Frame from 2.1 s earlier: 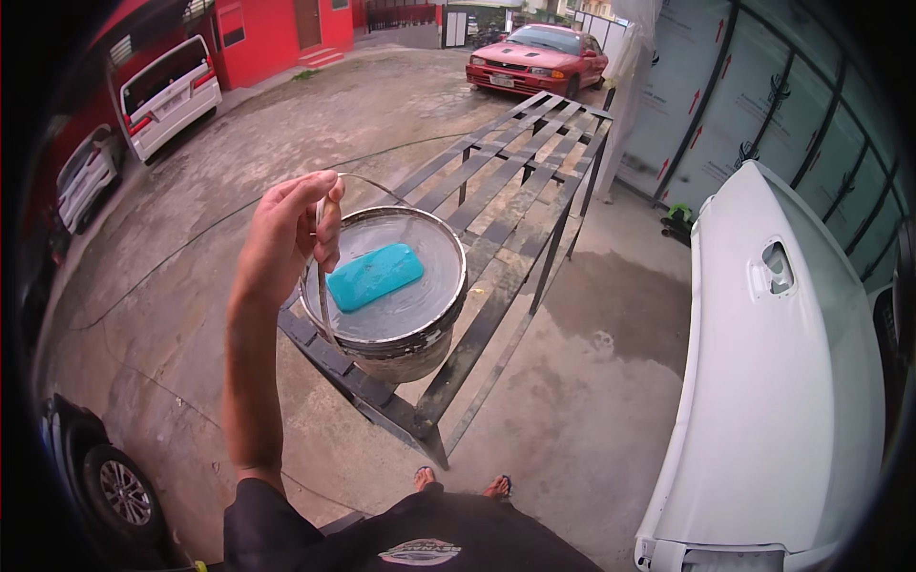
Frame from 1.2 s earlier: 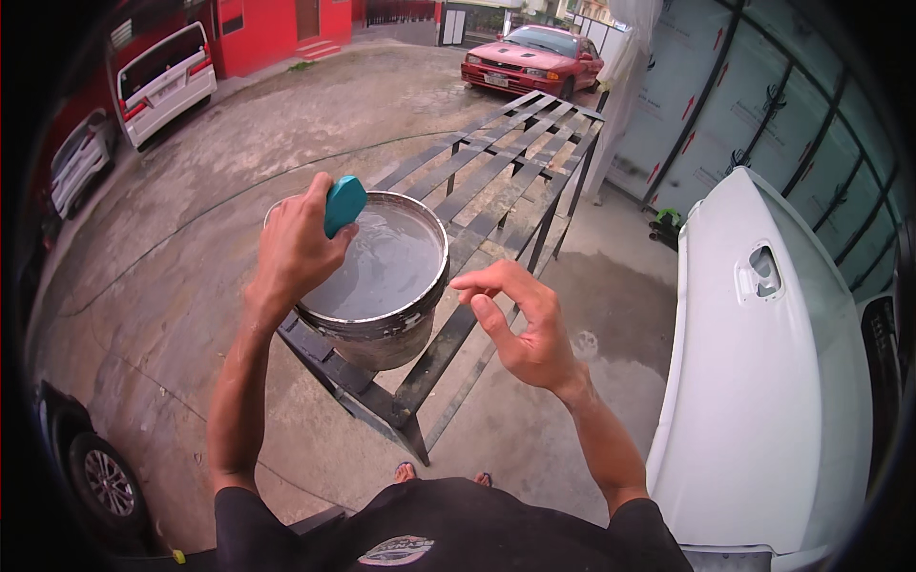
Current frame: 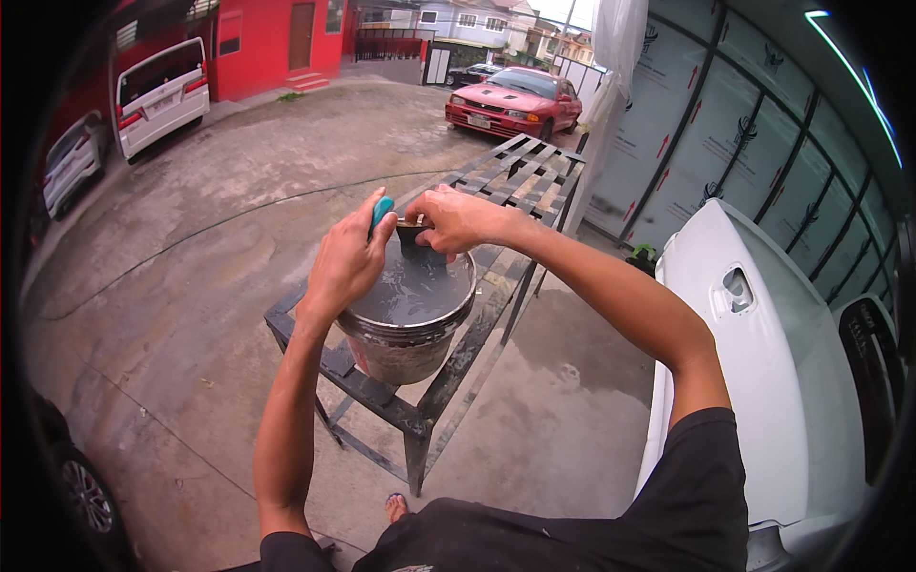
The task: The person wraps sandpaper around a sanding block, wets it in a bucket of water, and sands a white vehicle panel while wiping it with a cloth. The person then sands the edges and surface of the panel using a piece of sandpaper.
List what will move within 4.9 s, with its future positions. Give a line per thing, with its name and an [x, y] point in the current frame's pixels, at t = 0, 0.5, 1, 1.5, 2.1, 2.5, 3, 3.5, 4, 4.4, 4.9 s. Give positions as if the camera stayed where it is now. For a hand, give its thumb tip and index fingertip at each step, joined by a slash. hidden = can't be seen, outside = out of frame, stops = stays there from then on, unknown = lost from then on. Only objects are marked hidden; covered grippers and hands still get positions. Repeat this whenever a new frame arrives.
teal sanding block: [381, 214] [383, 209] [384, 219] [391, 214] [403, 224] [367, 192] [371, 201] [398, 206] [413, 213] [422, 216] [420, 215]
dark sandpaper sheet: [417, 242] [417, 203] [386, 195] [387, 197] [395, 205] [361, 198] [379, 198] [409, 206] [426, 217] [438, 221] [442, 225]
left hand: [390, 218]/[378, 189] [391, 212]/[377, 181] [374, 189]/[379, 182] [379, 189]/[393, 188] [396, 200]/[388, 203] [381, 192]/[365, 199] [393, 197]/[370, 190] [419, 210]/[395, 202] [438, 221]/[419, 205] [449, 227]/[429, 207] [454, 225]/[431, 204]
right hand: [422, 243]/[413, 229] [420, 195]/[427, 193] [395, 193]/[397, 188] [392, 208]/[397, 170] [399, 225]/[420, 167] [401, 288]/[398, 236] unknown

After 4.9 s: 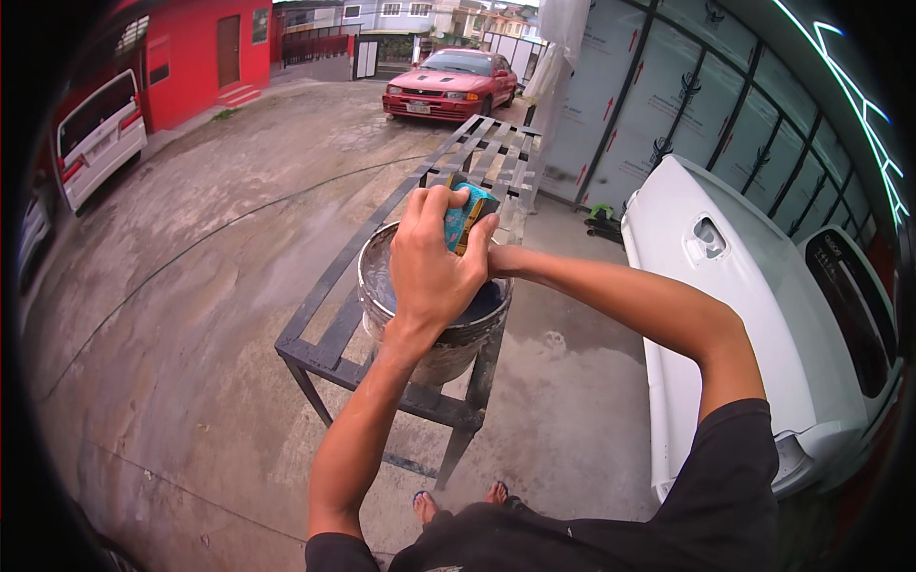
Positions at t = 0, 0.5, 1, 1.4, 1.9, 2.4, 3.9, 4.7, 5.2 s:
teal sanding block: [464, 214] [447, 208] [452, 198] [462, 199] [464, 201] [386, 192] [765, 361] [767, 419] [783, 360]
dark sandpaper sheet: [475, 220] [462, 211] [464, 204] [475, 202] [477, 202] [380, 196] [765, 356] [764, 418] [783, 354]
blue cloth: hidden [483, 302] [493, 297] [511, 287] [517, 293] [432, 309] [787, 381] [789, 346] [818, 391]
left hand: [488, 219]/[461, 201] [476, 211]/[443, 191] [474, 203]/[442, 189] [483, 205]/[447, 187] [486, 208]/[453, 191] [392, 203]/[380, 205] [770, 365]/[770, 353] [771, 424]/[770, 417] [787, 369]/[787, 359]

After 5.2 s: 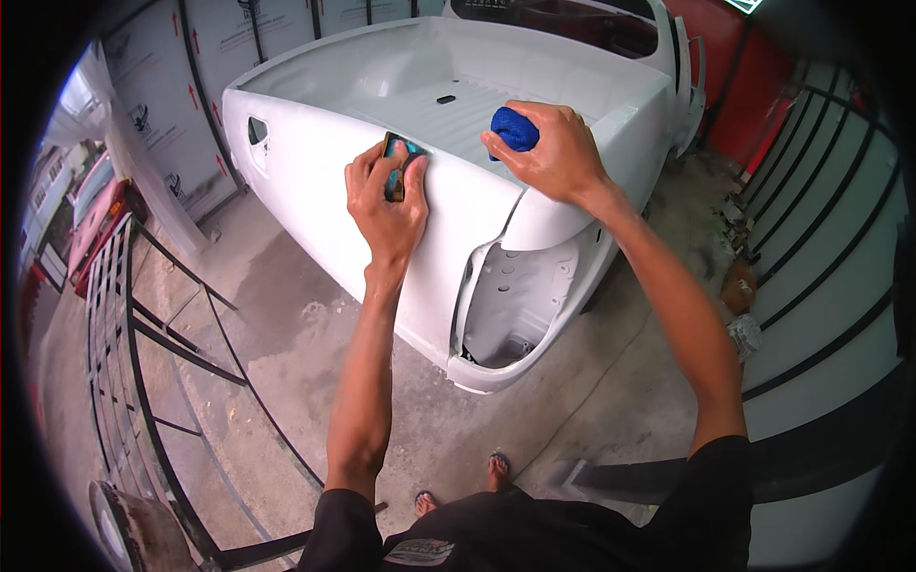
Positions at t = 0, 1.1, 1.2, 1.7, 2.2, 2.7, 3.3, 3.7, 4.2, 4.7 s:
teal sanding block: [401, 163] [457, 234] [462, 224] [472, 219] [478, 201] [415, 156] [401, 137] [385, 152] [445, 239] [357, 175]
dark sandpaper sheet: [392, 157] [465, 220] [468, 208] [482, 205] [485, 187] [411, 149] [396, 137] [382, 152] [442, 243] [352, 172]
blue cloth: [514, 130] [519, 124] [518, 121] [526, 122] [526, 122] [522, 116] [520, 115] [518, 121] [535, 129] [542, 122]
left hand: [422, 163]/[406, 155] [469, 243]/[471, 231] [476, 237]/[477, 222] [485, 238]/[488, 224] [493, 217]/[494, 203] [434, 163]/[422, 150] [416, 141]/[402, 132] [398, 150]/[384, 145] [456, 232]/[443, 233] [373, 162]/[358, 171]
right hand: [485, 139]/[509, 134] [494, 129]/[521, 137] [492, 131]/[518, 141] [499, 126]/[518, 134] [499, 124]/[527, 135] [494, 120]/[513, 127] [494, 118]/[511, 126] [491, 123]/[513, 132] [510, 126]/[531, 133] [512, 126]/[522, 112]

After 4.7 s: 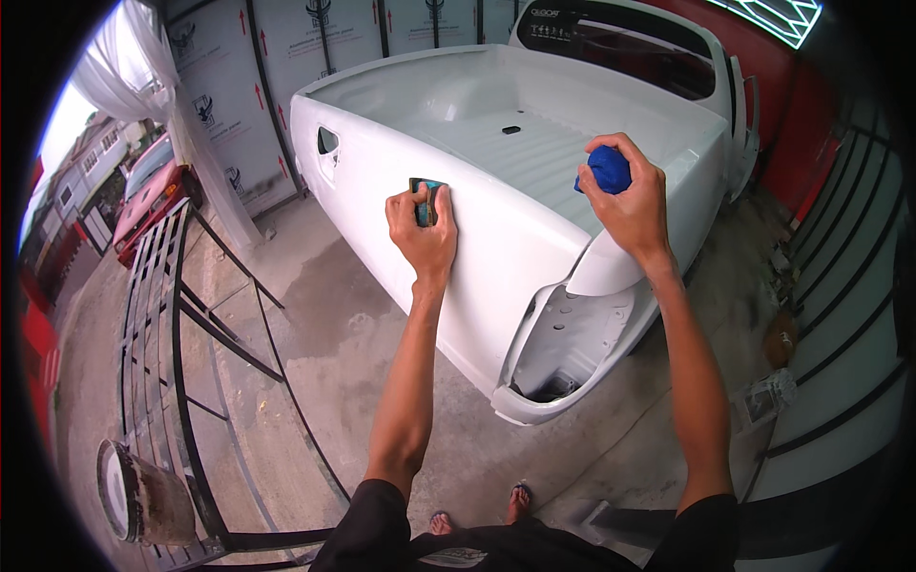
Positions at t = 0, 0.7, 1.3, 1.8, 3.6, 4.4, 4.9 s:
teal sanding block: [425, 200] [472, 272] [506, 343] [510, 354] [488, 394] [479, 387] [492, 393]
dark sandpaper sheet: [421, 197] [466, 266] [501, 330] [507, 340] [486, 402] [470, 380] [488, 390]
blue cloth: [608, 169] [507, 227] [496, 199] [494, 151] [489, 149] [498, 133] [513, 131]
left hand: [442, 190]/[427, 196] [491, 262]/[462, 245] [523, 330]/[498, 328] [535, 351]/[503, 346] [495, 398]/[479, 388] [475, 382]/[482, 384] [481, 385]/[490, 390]
right hand: [579, 170]/[590, 158] [479, 242]/[514, 224] [482, 212]/[488, 193] [471, 187]/[496, 164] [476, 162]/[496, 149] [475, 159]/[506, 152] [484, 153]/[515, 148]

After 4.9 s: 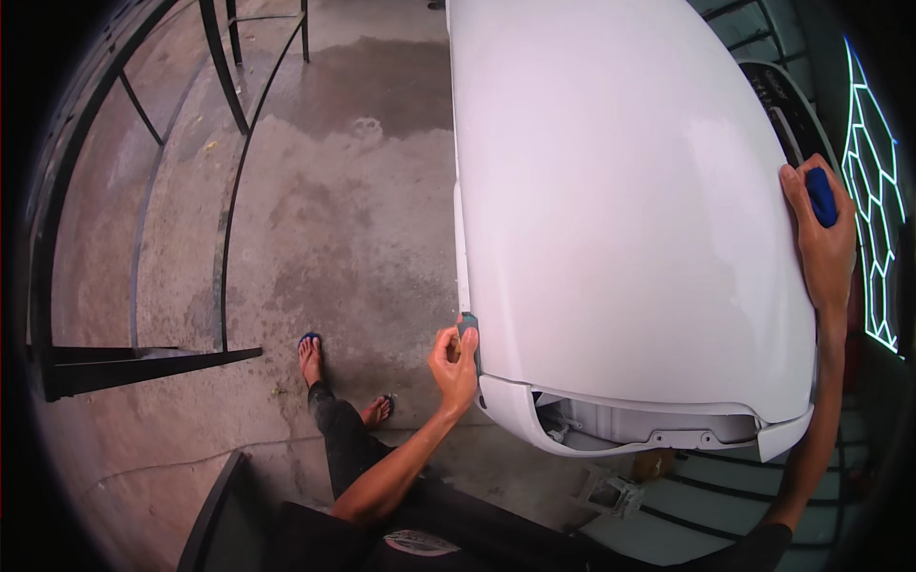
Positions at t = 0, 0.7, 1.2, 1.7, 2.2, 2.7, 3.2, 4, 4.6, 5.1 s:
teal sanding block: [469, 335] [458, 275] [485, 347] [473, 275] [459, 217] [489, 346] [476, 316] [461, 309] [474, 356] [466, 354]
dark sandpaper sheet: [467, 327] [454, 267] [475, 354] [462, 287] [449, 231] [480, 351] [467, 328] [458, 303] [467, 357] [462, 334]
blue cloth: [820, 196] [821, 195] [824, 196] [806, 183] [804, 172] [821, 180] [819, 182] [822, 185] [825, 184] [819, 168]
left hand: [465, 317]/[469, 329] [461, 272]/[460, 276] [487, 337]/[478, 314] [480, 298]/[476, 275] [476, 256]/[468, 235] [495, 344]/[488, 319] [480, 325]/[473, 301] [460, 307]/[464, 315] [475, 363]/[469, 345] [463, 349]/[465, 350]
right hand: [781, 164]/[793, 196] [779, 167]/[790, 198] [783, 167]/[795, 191] [764, 166]/[788, 154] [768, 157]/[781, 164] [776, 159]/[795, 154] [774, 159]/[788, 168] [779, 162]/[786, 180] [784, 162]/[801, 158] [774, 151]/[785, 161]

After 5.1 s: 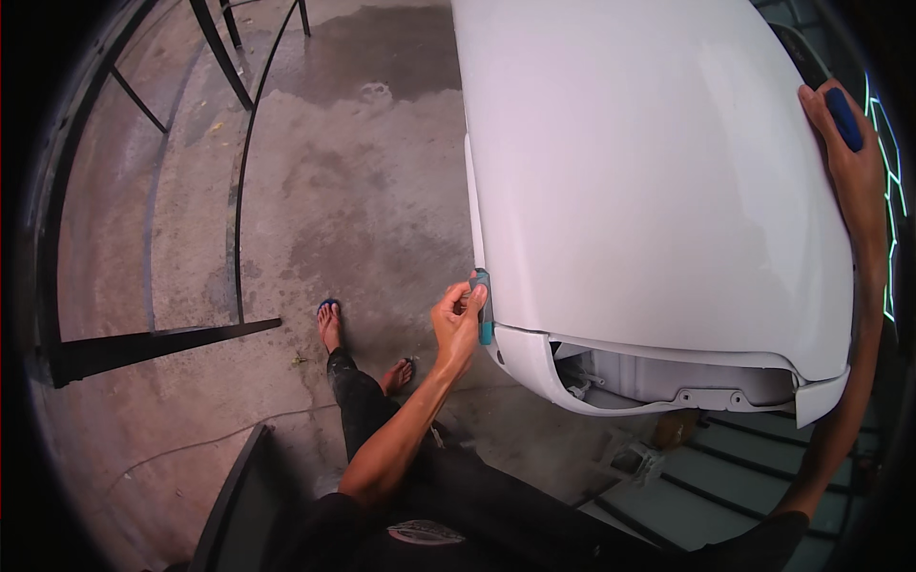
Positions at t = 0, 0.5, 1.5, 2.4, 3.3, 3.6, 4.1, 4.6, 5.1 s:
teal sanding block: [484, 310] [492, 357] [496, 339] [493, 331] [490, 255] [498, 271] [508, 278] [506, 294] [494, 252]
dark sandpaper sheet: [479, 290] [488, 330] [490, 322] [488, 308] [478, 255] [486, 273] [496, 277] [495, 294] [484, 252]
blue cloth: [843, 119] [838, 121] [828, 112] [824, 112] [817, 104] [814, 107] [818, 109] [818, 116] [826, 109]
left hand: [481, 305]/[483, 306] [487, 324]/[491, 330] [490, 315]/[494, 321] [485, 301]/[489, 309] [492, 283]/[493, 268] [499, 295]/[505, 286] [507, 296]/[507, 293] [502, 303]/[501, 303] [495, 279]/[496, 278]
right hand: [797, 94]/[809, 110] [795, 97]/[805, 103] [788, 91]/[804, 101] [786, 88]/[805, 117] [782, 88]/[797, 106] [780, 90]/[794, 96] [781, 91]/[796, 104] [782, 93]/[798, 113] [786, 88]/[804, 117]

